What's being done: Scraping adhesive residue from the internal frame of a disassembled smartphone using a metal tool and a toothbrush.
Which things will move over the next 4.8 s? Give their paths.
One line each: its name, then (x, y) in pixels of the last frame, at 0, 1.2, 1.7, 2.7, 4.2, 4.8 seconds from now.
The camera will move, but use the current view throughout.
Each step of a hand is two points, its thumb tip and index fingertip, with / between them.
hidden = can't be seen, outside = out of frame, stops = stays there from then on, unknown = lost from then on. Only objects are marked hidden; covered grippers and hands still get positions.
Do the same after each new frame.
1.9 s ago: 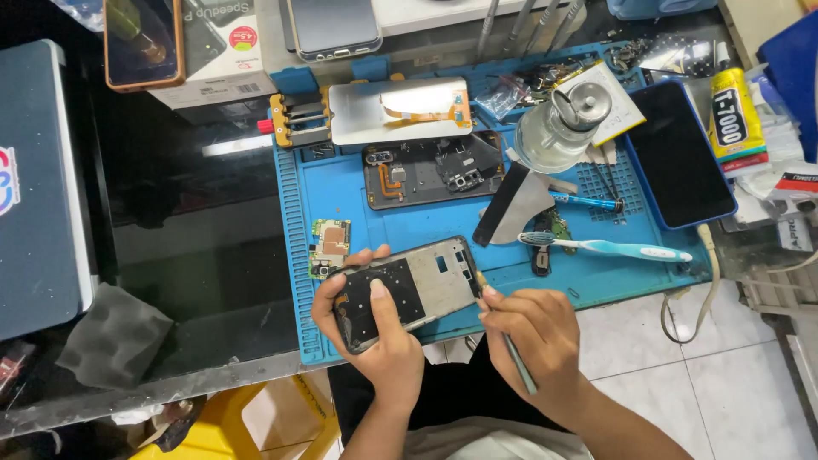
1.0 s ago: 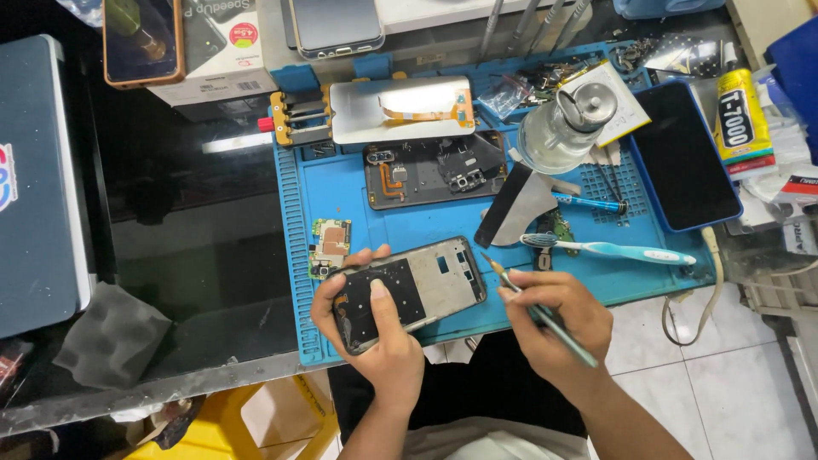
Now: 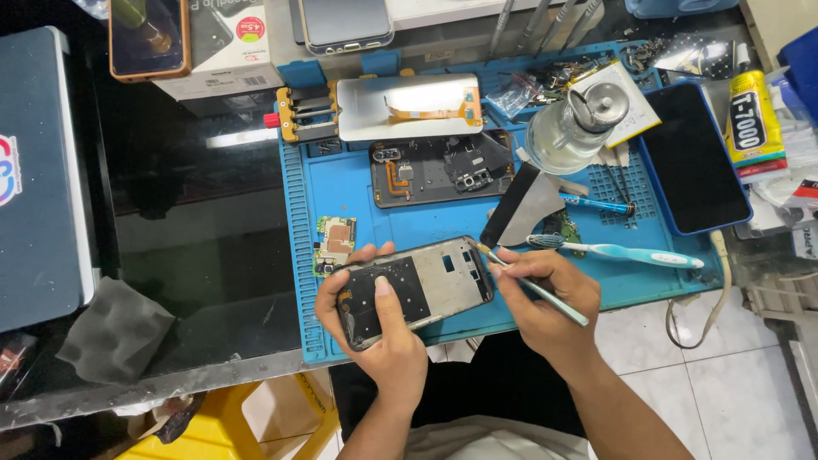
metal scraping knife: (532, 285) (534, 293) (534, 303) (537, 300) (538, 335) (543, 354)
left hand: (382, 286)/(348, 276) (384, 290)/(352, 281) (384, 290)/(354, 281) (384, 283)/(350, 274) (389, 288)/(356, 282) (422, 308)/(367, 300)
right hand: (494, 269)/(507, 275) (497, 268)/(512, 273) (500, 279)/(514, 284) (500, 280)/(515, 287) (504, 317)/(519, 320) (509, 338)/(525, 338)

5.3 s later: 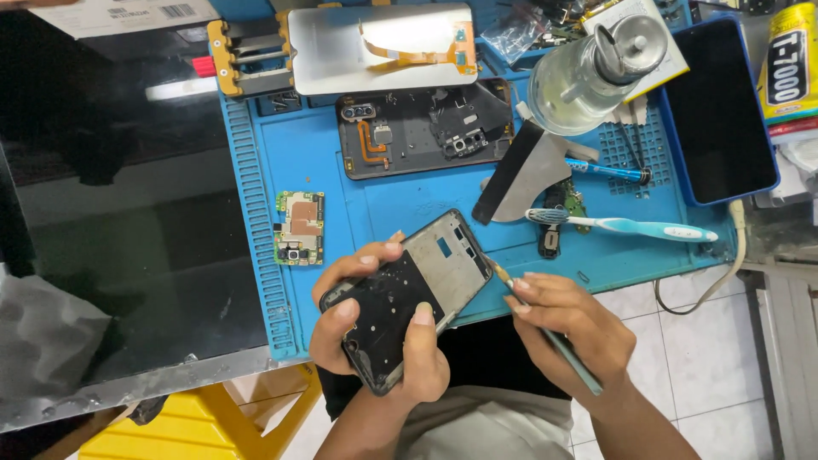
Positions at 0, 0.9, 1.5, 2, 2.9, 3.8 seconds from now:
metal scraping knife: (544, 327) (528, 331) (525, 306) (528, 289) (535, 298) (541, 290)
right hand: (506, 309)/(521, 311) (497, 310)/(505, 316) (496, 287)/(501, 293) (495, 269)/(503, 280) (496, 280)/(511, 291) (499, 274)/(514, 277)

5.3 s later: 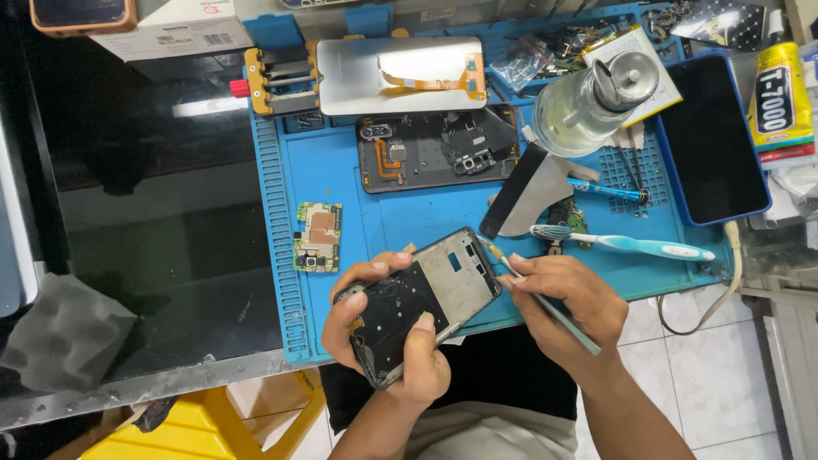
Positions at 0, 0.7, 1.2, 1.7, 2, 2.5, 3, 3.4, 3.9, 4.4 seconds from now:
smartphone internal frame: (418, 305) (419, 303) (418, 302) (419, 303) (418, 303) (421, 305) (410, 286) stops
metal scraping knife: (542, 299) (545, 307) (551, 334) (534, 329) (530, 324) (544, 340) (665, 287) (659, 276) (625, 308) (581, 281)
blue and white toothbrush: (622, 243) (622, 243) (622, 243) (622, 243) (622, 243) (622, 243) (622, 243) (622, 245) (578, 284) (556, 248)
left hand: (417, 318)/(361, 300) (417, 317)/(361, 300) (418, 318)/(363, 302) (418, 316)/(365, 298) (418, 316)/(365, 299) (418, 318)/(365, 300) (405, 302)/(338, 269) stops
right hand: (503, 283)/(516, 283) (503, 287)/(520, 294) (511, 316)/(530, 321) (504, 312)/(512, 315) (501, 308)/(508, 310) (511, 320)/(520, 325) (662, 249)/(632, 217) (630, 250)/(631, 232) (623, 293)/(564, 279) (593, 259)/(544, 240)

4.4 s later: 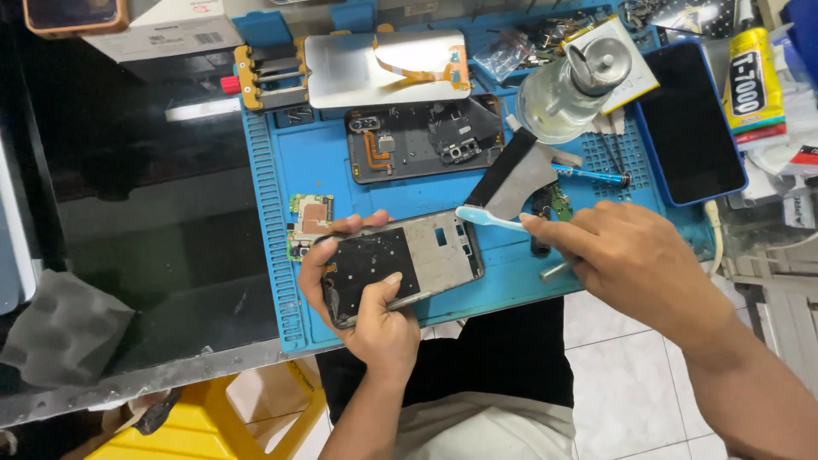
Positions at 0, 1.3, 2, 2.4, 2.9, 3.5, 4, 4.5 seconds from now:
metal scraping knife: (569, 264) (565, 306) (530, 356) (527, 351) (524, 321) (559, 374) (530, 329) (585, 239)
blue and white toothbrush: (543, 231) (540, 265) (523, 295) (523, 294) (511, 268) (538, 310) (517, 276) (570, 202)
left hand: (394, 284)/(334, 247) (395, 285)/(335, 247) (401, 291)/(343, 262) (404, 294)/(349, 266) (404, 290)/(347, 263) (403, 290)/(347, 263) (404, 290)/(348, 263) (399, 285)/(334, 255)
right hand: (580, 243)/(532, 225) (577, 288)/(532, 255) (548, 349)/(520, 282) (549, 344)/(517, 278) (533, 315)/(505, 250) (571, 364)/(536, 297) (546, 322)/(511, 260) (576, 217)/(572, 192)

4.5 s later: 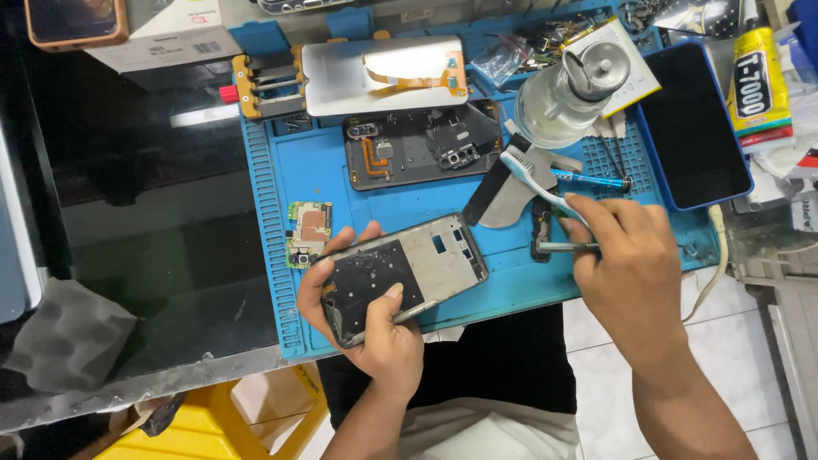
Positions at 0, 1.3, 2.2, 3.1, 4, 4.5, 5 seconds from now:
smartphone internal frame: (401, 277) (382, 304) (383, 301) (385, 297) (386, 304) (381, 306) (377, 305)
metal scraping knife: (582, 247) (518, 228) (505, 229) stops
left hand: (395, 294)/(329, 266) (377, 320)/(315, 300) (378, 319)/(318, 300) (378, 313)/(316, 298) (383, 316)/(327, 310) (381, 317)/(321, 308) (374, 317)/(314, 301)
right hand: (575, 223)/(570, 197) (502, 250)/(497, 223) (447, 330)/(453, 249) (464, 339)/(456, 259) (458, 231)/(456, 220) (498, 212)/(482, 201) (464, 221)/(455, 243)

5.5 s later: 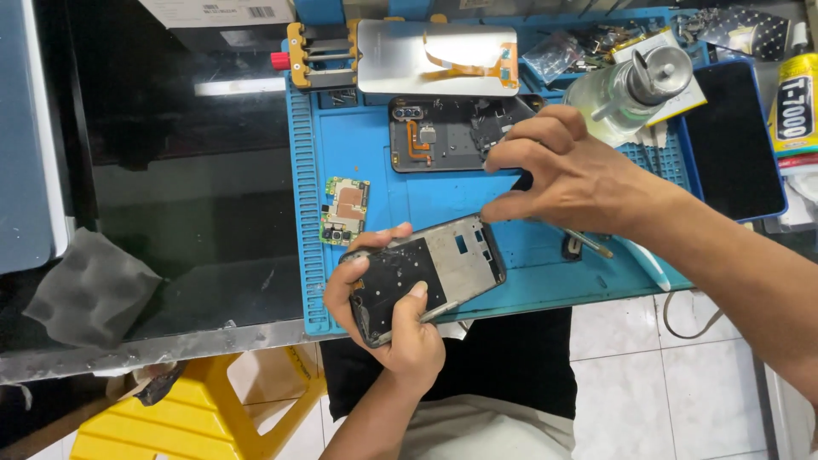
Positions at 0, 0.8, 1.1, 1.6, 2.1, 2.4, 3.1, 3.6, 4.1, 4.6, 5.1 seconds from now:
smartphone internal frame: (424, 277) (428, 277) (430, 277) (433, 278) (430, 273) (435, 272) (437, 275) (441, 274) (444, 276) (441, 280) (446, 289)
metal scraping knife: (569, 231) (569, 231) (569, 231) (569, 231) (569, 231) (569, 231) (569, 231) (569, 231) (569, 231) (569, 231) (627, 205)
left hand: (416, 292)/(363, 263) (419, 291)/(366, 263) (419, 292)/(369, 264) (423, 290)/(372, 264) (425, 286)/(372, 264) (426, 286)/(375, 262) (428, 289)/(378, 264) (432, 285)/(382, 265) (434, 290)/(388, 273) (436, 296)/(386, 292) (469, 317)/(405, 311)
right hand: (502, 187)/(494, 219) (540, 174)/(498, 233) (513, 193)/(503, 233) (533, 225)/(513, 268) (537, 289)/(512, 275) (552, 257)/(499, 229) (576, 233)/(513, 196) (521, 296)/(508, 268) (538, 298)/(533, 290) (605, 239)/(608, 222) (620, 231)/(628, 223)

